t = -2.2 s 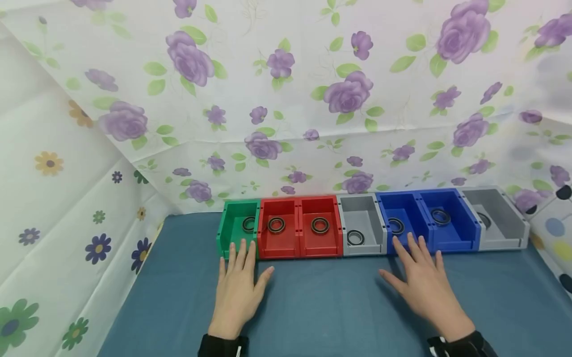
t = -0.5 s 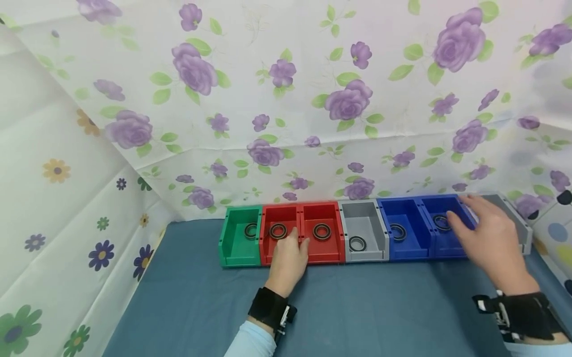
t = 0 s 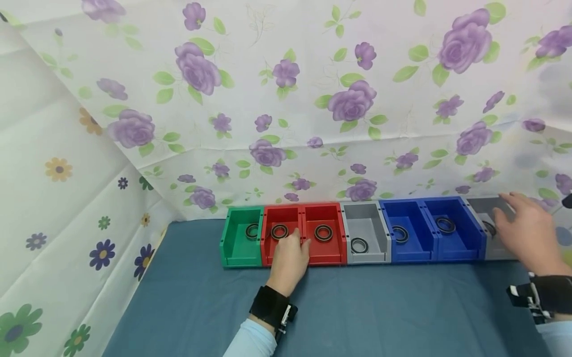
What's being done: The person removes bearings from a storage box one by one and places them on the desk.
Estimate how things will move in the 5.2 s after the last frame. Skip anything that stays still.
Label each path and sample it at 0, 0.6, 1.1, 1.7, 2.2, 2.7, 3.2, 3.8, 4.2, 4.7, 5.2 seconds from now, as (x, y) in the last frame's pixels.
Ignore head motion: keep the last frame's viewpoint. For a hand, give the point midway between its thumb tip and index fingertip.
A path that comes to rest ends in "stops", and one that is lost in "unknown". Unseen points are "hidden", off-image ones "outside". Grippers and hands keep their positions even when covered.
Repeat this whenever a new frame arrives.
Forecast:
black and silver ring bearing: (488, 229) (488, 229) (488, 229) hidden hidden (488, 231) (499, 225) (505, 228) (498, 248) (487, 272) (480, 277)
right hand: (492, 201) (485, 219) unknown

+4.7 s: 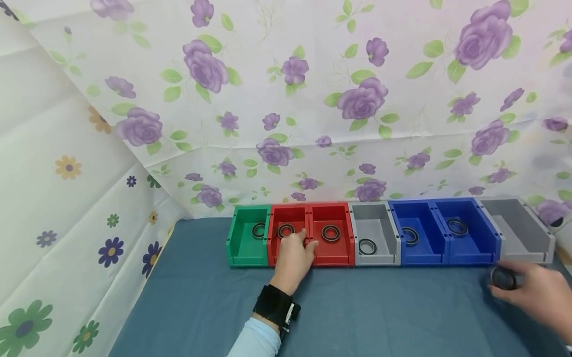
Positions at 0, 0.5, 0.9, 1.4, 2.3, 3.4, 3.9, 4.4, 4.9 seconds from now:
black and silver ring bearing: (503, 278) (495, 283) stops
right hand: (486, 275) (479, 282) (477, 282) (476, 281) (465, 220) (442, 223) (442, 226) (441, 228) (442, 232)

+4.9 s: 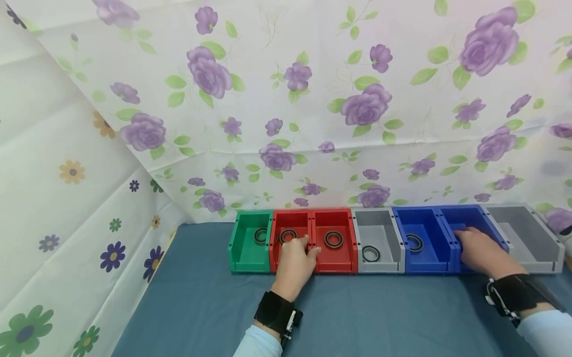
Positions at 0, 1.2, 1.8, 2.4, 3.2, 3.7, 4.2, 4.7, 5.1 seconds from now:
black and silver ring bearing: hidden (466, 239) (484, 223) (477, 224) (473, 265) (470, 286) (468, 292) stops
right hand: (447, 238) (453, 238) (468, 221) (461, 224) (457, 263) (451, 284) (450, 291) stops

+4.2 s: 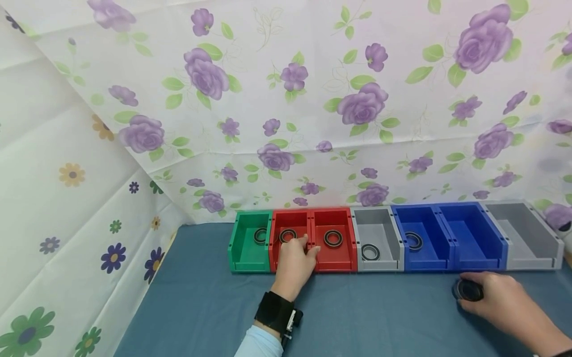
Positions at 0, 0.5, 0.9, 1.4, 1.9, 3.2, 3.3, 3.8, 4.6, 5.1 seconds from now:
right hand: (450, 289) (451, 290) (450, 290) (446, 279) (428, 250) (398, 234) (398, 235) (399, 238) (402, 247) (402, 247)

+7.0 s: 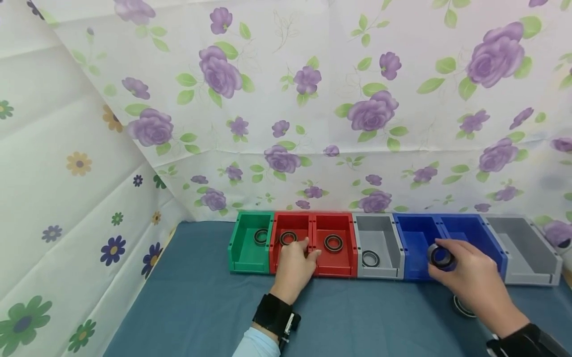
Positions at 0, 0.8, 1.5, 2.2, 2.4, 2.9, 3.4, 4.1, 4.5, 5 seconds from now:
black and silver ring bearing: (441, 256) (436, 292) (431, 297) stops
right hand: (424, 254) (418, 286) (416, 294) (415, 294) (416, 294) (413, 290) (400, 263) (366, 236) (359, 237) (358, 240)

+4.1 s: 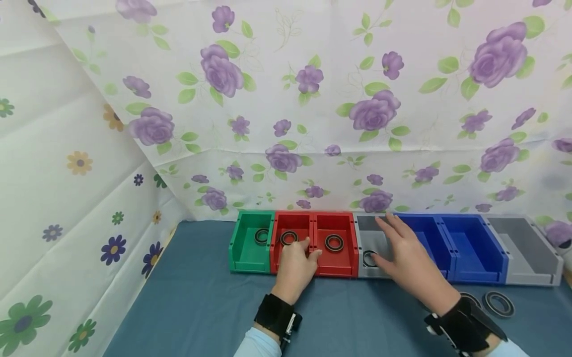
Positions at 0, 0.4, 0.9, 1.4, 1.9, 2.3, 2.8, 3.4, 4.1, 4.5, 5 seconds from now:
black and silver ring bearing: (371, 259) (371, 259) (371, 259) (369, 256) (367, 251) (367, 253) (369, 252) (372, 240) (388, 240) (405, 253) (411, 274)
right hand: (367, 236) (360, 237) (359, 240) (357, 244) (361, 254) (363, 256) (363, 254) (360, 238) (376, 240) (390, 250) (396, 270)

